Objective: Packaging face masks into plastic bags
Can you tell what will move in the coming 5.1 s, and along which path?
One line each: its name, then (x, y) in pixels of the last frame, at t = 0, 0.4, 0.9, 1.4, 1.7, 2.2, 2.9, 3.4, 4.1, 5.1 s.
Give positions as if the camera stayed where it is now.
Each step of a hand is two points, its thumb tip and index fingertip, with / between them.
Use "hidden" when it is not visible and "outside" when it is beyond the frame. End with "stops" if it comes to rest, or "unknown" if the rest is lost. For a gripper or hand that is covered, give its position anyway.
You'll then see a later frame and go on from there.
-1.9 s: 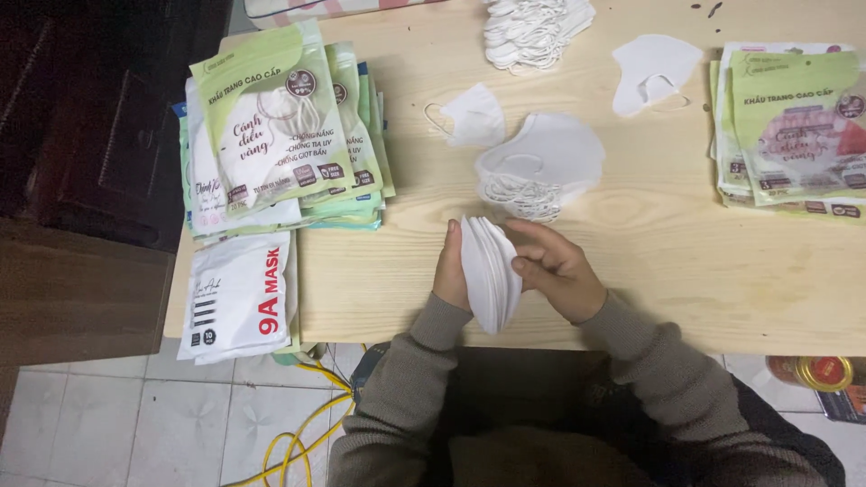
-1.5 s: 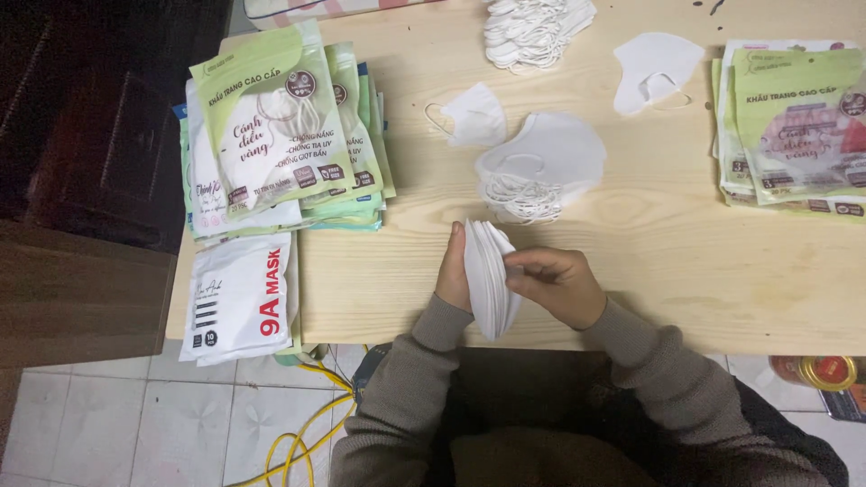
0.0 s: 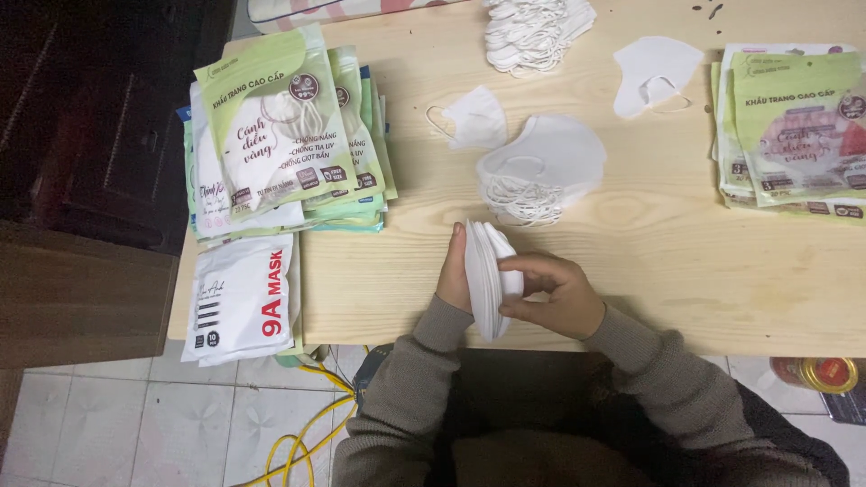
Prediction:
stack of white masks: (490, 277) (490, 278) (494, 280) (494, 281) (494, 280) (497, 279) (496, 279) (498, 277) (504, 255) (498, 262)
left hand: (461, 226)/(497, 236) (461, 225)/(496, 236) (463, 222)/(499, 235) (461, 223)/(501, 238) (462, 226)/(501, 235) (464, 223)/(499, 236) (465, 222)/(497, 234) (462, 224)/(493, 234) (477, 241)/(436, 216) (496, 279)/(487, 258)
right hand: (503, 309)/(499, 266) (510, 301)/(502, 257) (509, 296)/(507, 265) (506, 297)/(501, 267) (508, 298)/(502, 265) (509, 292)/(500, 265) (510, 299)/(503, 261) (509, 296)/(504, 254) (531, 259)/(531, 223) (515, 268)/(509, 231)

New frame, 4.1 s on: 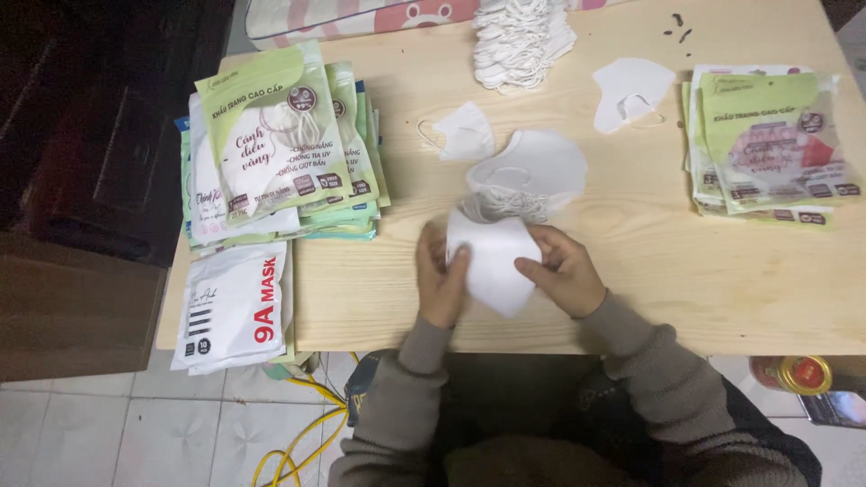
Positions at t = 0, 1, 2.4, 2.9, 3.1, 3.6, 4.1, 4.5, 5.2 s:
stack of white masks: (492, 260) (487, 267) (430, 253) (422, 257) (420, 255) (422, 254) (426, 254) (396, 268) (551, 271)
green plastic mask bag: (775, 141) (775, 141) (775, 141) (775, 141) (772, 139) (775, 138) (713, 201) (540, 274) (495, 279)
left hand: (466, 245)/(428, 222) (485, 284)/(476, 264) (452, 285)/(457, 269) (450, 286)/(451, 272) (447, 284)/(448, 271) (447, 284)/(449, 265) (454, 284)/(455, 270) (428, 300)/(434, 293) (560, 333)/(554, 327)
right hand: (518, 263)/(518, 229) (503, 273)/(497, 237) (503, 235)/(503, 211) (729, 207)/(726, 194) (750, 208)/(750, 196) (749, 211)/(744, 199) (657, 194)/(654, 194) (457, 264)/(457, 227) (559, 276)/(564, 266)

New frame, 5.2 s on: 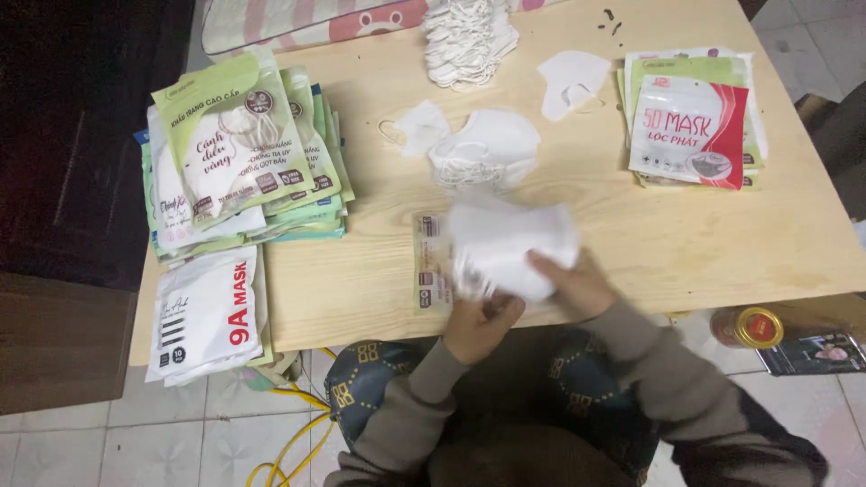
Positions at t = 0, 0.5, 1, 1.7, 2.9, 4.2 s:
stack of white masks: (511, 248) (620, 249) (613, 255) (528, 325) (527, 280) (457, 271)
left hand: (524, 304)/(519, 301) (565, 270)/(530, 221) (506, 262)/(501, 226) (487, 276)/(496, 255) (463, 260)/(468, 250) (517, 284)/(520, 265)
right hand: (518, 250)/(523, 242) (636, 254)/(635, 236) (631, 261)/(628, 249) (529, 309)/(493, 274) (547, 273)/(533, 254) (496, 284)/(491, 273)

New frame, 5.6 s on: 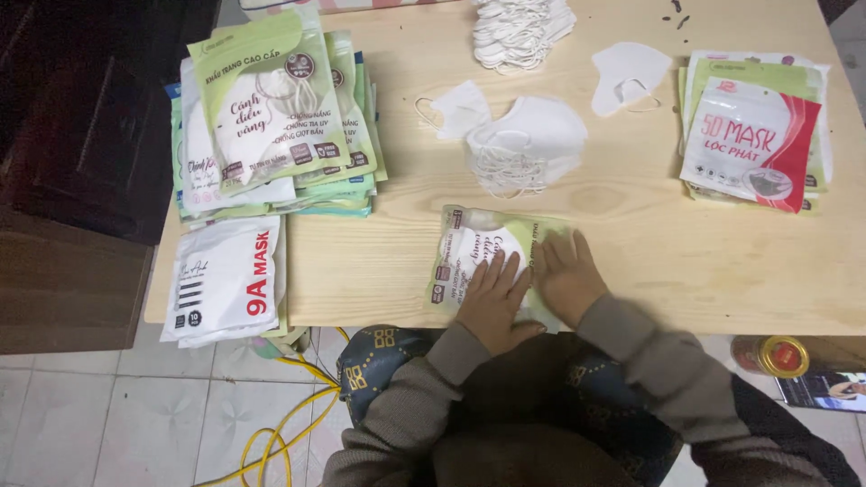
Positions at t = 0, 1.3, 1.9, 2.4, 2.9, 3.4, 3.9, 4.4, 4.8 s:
stack of white masks: (487, 265) (479, 260) (472, 258) (470, 248) (489, 323) (422, 332) (241, 340) (212, 292) (209, 289)
green plastic mask bag: (499, 266) (487, 262) (483, 260) (482, 247) (491, 300) (438, 302) (259, 321) (225, 282) (221, 281)
left hand: (544, 330)/(529, 270) (519, 302)/(515, 297) (512, 332)/(521, 293) (511, 301)/(509, 294) (405, 267)/(425, 269) (390, 329)/(332, 278) (270, 359)/(275, 329) (232, 317)/(242, 280) (221, 358)/(207, 289)
right hand: (539, 272)/(534, 245) (599, 298)/(598, 267) (558, 296)/(563, 258) (565, 296)/(566, 264) (540, 286)/(537, 239) (471, 270)/(469, 258) (280, 278)/(280, 273) (371, 278)/(369, 268) (540, 183)/(528, 177)

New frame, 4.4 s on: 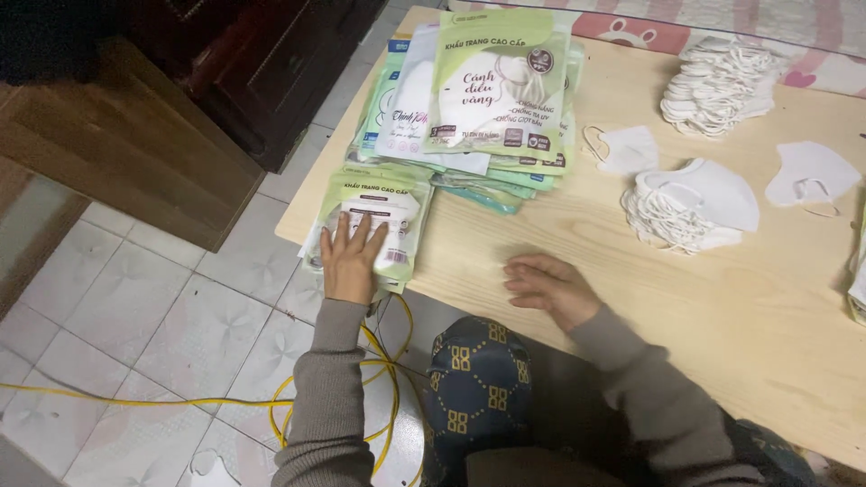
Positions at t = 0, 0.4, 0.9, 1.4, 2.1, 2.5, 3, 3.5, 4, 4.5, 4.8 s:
stack of white masks: (371, 227) (376, 224) (403, 221) hidden hidden hidden hidden hidden hidden hidden hidden
white folded mask: (701, 196) (701, 196) (701, 196) (709, 190) (610, 252) (614, 251) (613, 260) (613, 255) (583, 248) hidden hidden
white folded mask: hidden hidden hidden hidden (684, 192) (696, 196) (676, 216) (751, 228) (692, 277) (633, 286) (636, 282)
left hand: (363, 257)/(387, 227) (344, 290)/(365, 224) (644, 279)/(654, 253) (628, 240)/(635, 224) (614, 232)/(611, 222) (611, 226)/(612, 223) (614, 236)/(614, 230) (607, 236)/(609, 247) (577, 235)/(580, 238) (594, 250)/(606, 260) (604, 248)/(614, 255)
right hand: (520, 270)/(511, 261) (709, 243)/(697, 233) (700, 199)/(752, 173) (733, 192)/(739, 181) (693, 186)/(749, 167) (718, 196)/(736, 180) (703, 238)/(727, 218) (788, 223)/(788, 221) (733, 244)/(741, 227) (669, 258)/(671, 249) (666, 256)/(672, 242)

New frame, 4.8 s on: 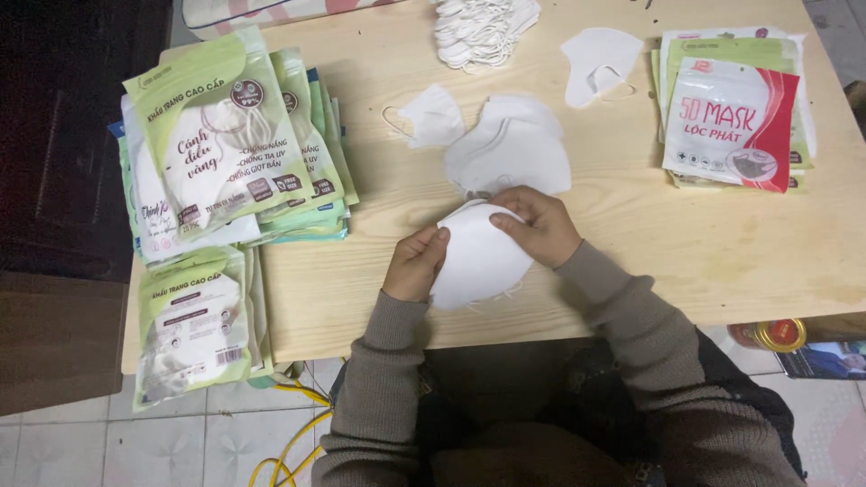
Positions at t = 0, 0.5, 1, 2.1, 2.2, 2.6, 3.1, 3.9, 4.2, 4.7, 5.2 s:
white folded mask: (511, 156) (511, 156) (511, 156) (539, 161) (535, 184) (484, 252) (479, 258) (475, 254) (451, 251) hidden hidden
white folded mask: hidden hidden hidden hidden hidden (506, 158) (506, 158) (540, 160) (498, 239) (481, 262) (478, 255)
right hand: (492, 218)/(491, 201) (503, 208)/(502, 201) (487, 227)/(485, 218) (600, 132)/(604, 131) (585, 142)/(587, 138) (505, 209)/(504, 205) (494, 216)/(494, 211) (590, 145)/(594, 140) (518, 199)/(518, 185) (496, 224)/(497, 219) (536, 181)/(564, 143)

